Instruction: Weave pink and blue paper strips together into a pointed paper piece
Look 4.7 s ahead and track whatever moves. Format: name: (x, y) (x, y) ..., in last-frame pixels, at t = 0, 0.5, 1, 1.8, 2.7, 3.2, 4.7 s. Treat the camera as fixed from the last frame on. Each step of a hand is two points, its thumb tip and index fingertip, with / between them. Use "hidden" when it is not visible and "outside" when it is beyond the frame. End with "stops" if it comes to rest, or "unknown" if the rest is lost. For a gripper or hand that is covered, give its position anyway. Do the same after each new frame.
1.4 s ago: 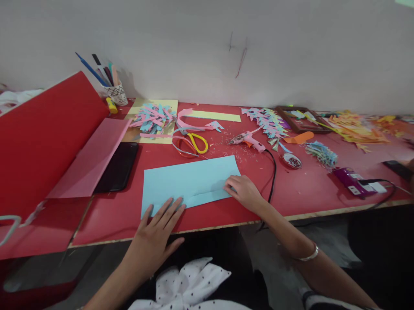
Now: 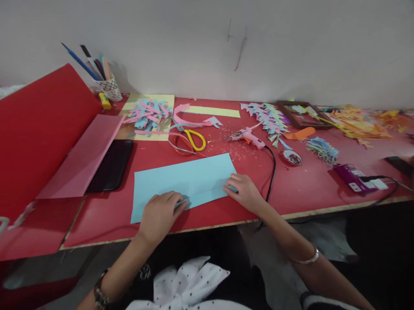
pink paper sheet: (83, 158) (83, 158) (83, 158) (83, 158) (92, 145) (71, 133) (83, 160)
left hand: (185, 201)/(178, 207) (172, 202)/(164, 209) (158, 206)/(151, 213) (157, 209)/(148, 215) (103, 171)/(91, 164) (54, 168)/(57, 170) (172, 232)/(175, 206)
right hand: (222, 186)/(227, 192) (224, 184)/(228, 191) (226, 182)/(230, 189) (186, 203)/(194, 201) (203, 191)/(207, 195) stops

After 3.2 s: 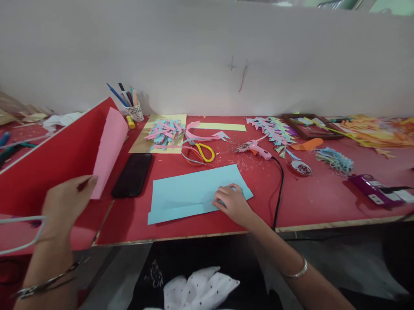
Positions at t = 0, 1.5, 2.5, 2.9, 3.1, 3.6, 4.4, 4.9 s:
pink paper sheet: (109, 148) (115, 170) stops
left hand: (96, 175)/(95, 177) (184, 237)/(187, 212) (214, 243)/(212, 211) (215, 243)/(213, 210) (216, 243)/(212, 210) (190, 243)/(194, 213) (149, 250)/(153, 222) (217, 242)/(217, 210)
right hand: (212, 200)/(216, 204) (213, 199)/(216, 203) (216, 204)/(220, 202) (223, 197)/(227, 201) stops

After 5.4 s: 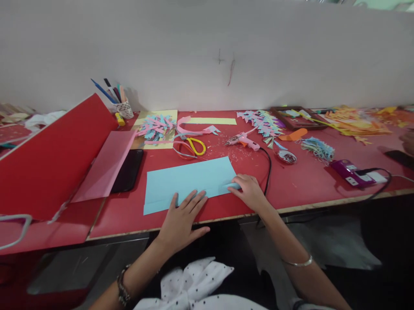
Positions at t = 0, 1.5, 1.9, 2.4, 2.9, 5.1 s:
light blue paper sheet: (190, 183) (191, 184) (190, 183) (191, 183) (191, 180) (219, 178)
left hand: (210, 226)/(208, 199) (189, 230)/(192, 202) (188, 229)/(191, 202) (188, 229)/(191, 202) (194, 198)/(195, 192) (201, 177)/(219, 185)
right hand: (228, 186)/(231, 187) (204, 197)/(208, 188) (220, 193)/(223, 186) (243, 187)/(244, 184) (216, 195)/(213, 190) (232, 158)/(232, 167)

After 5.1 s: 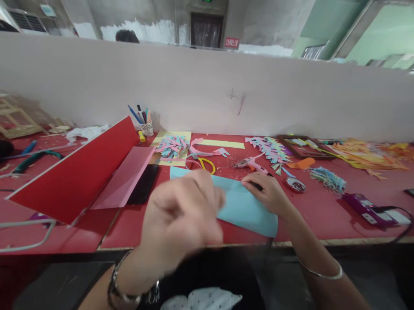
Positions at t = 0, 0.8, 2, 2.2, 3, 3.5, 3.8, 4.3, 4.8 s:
light blue paper sheet: (230, 200) (191, 203) (226, 189) (216, 193) (199, 208) (210, 166) (243, 182) (206, 210) (206, 209)
left hand: (220, 197)/(233, 206) (198, 185)/(182, 198) (142, 155)/(146, 160) (196, 181)/(198, 175) (188, 232)/(187, 221) (209, 222)/(211, 196) (195, 221)/(210, 201) (188, 231)/(196, 229) (177, 231)/(174, 234)
right hand: (242, 181)/(241, 190) (247, 178)/(247, 187) (243, 176)/(245, 186) (225, 183)/(224, 190) (214, 236)/(209, 221) (210, 199)/(213, 206) (204, 222)/(198, 211) (211, 242)/(205, 234) (209, 232)/(209, 235)

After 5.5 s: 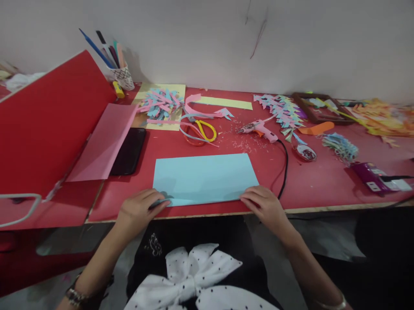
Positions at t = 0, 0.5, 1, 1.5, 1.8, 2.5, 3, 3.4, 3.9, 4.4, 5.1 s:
light blue paper sheet: (204, 178) (203, 178) (204, 177) (205, 177) (203, 177) (202, 178) (202, 177) (203, 178) (211, 176) (211, 175) (213, 178)
left hand: (168, 201)/(162, 204) (169, 197)/(164, 204) (167, 195)/(167, 192) (199, 225)/(207, 199) (167, 228)/(179, 202) (155, 230)/(166, 204) (155, 229)/(165, 204) (166, 217)/(168, 199) (196, 199)/(200, 188) (197, 190)/(200, 190) (209, 165)/(199, 173)
right hand: (242, 198)/(238, 202) (213, 194)/(219, 199) (211, 192)/(218, 193) (211, 191)/(218, 191) (211, 192)/(218, 192) (217, 195)/(222, 191) (251, 191)/(256, 185) (262, 184)/(255, 181) (212, 198)/(210, 190) (207, 202)/(203, 186) (209, 168)/(212, 171)

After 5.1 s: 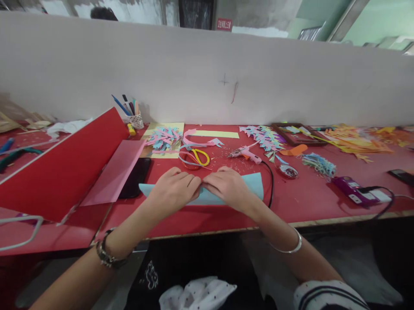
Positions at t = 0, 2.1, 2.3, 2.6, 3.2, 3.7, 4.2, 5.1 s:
light blue paper sheet: (204, 193) (224, 174) (243, 182) (193, 185) (191, 180) (195, 201) (203, 221) (216, 221)
right hand: (200, 185)/(204, 189) (248, 161)/(242, 168) (250, 155)/(249, 159) (214, 181)/(209, 182) (206, 174)/(199, 178) (254, 178)/(254, 187) (211, 202)/(203, 185) (176, 197)/(178, 192)

